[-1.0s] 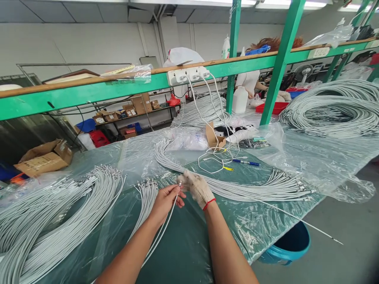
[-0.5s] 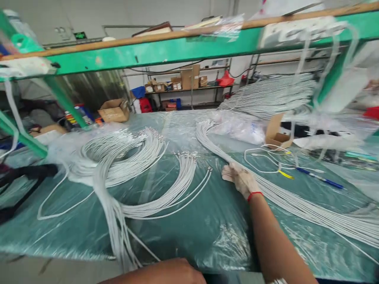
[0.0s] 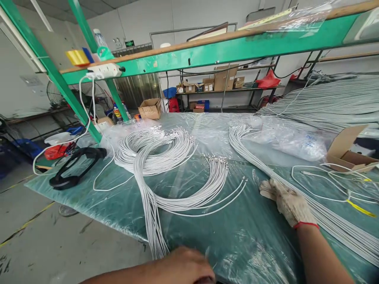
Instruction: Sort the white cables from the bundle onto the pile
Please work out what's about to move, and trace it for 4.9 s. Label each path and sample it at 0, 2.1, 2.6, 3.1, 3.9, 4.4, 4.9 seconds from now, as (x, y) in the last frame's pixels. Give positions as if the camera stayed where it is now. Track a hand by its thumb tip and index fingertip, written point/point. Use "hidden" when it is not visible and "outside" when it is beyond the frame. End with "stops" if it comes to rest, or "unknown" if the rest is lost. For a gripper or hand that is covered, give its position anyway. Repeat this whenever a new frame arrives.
white cable: hidden hidden (246, 255) (286, 248) (261, 246) hidden hidden
right hand: (270, 183)/(264, 184) outside outside (364, 230)/(311, 236) (352, 236)/(336, 252) unknown

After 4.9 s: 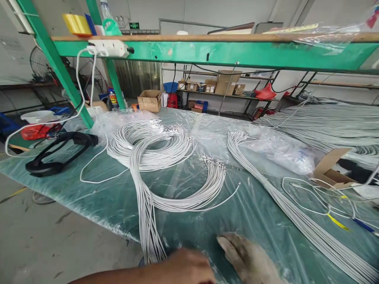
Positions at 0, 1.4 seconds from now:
right hand: (222, 241)/(218, 243) (210, 206)/(207, 202)

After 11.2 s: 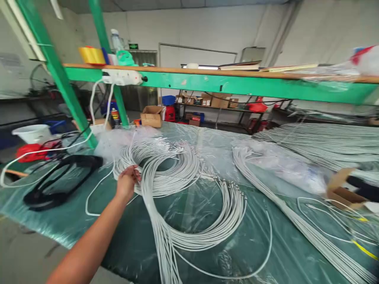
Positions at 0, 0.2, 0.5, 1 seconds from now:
white cable: (87, 211) (87, 212) (87, 209) (61, 217)
left hand: (137, 167)/(138, 168) (137, 164)/(139, 168) (120, 150)/(124, 156) (78, 161)/(83, 165)

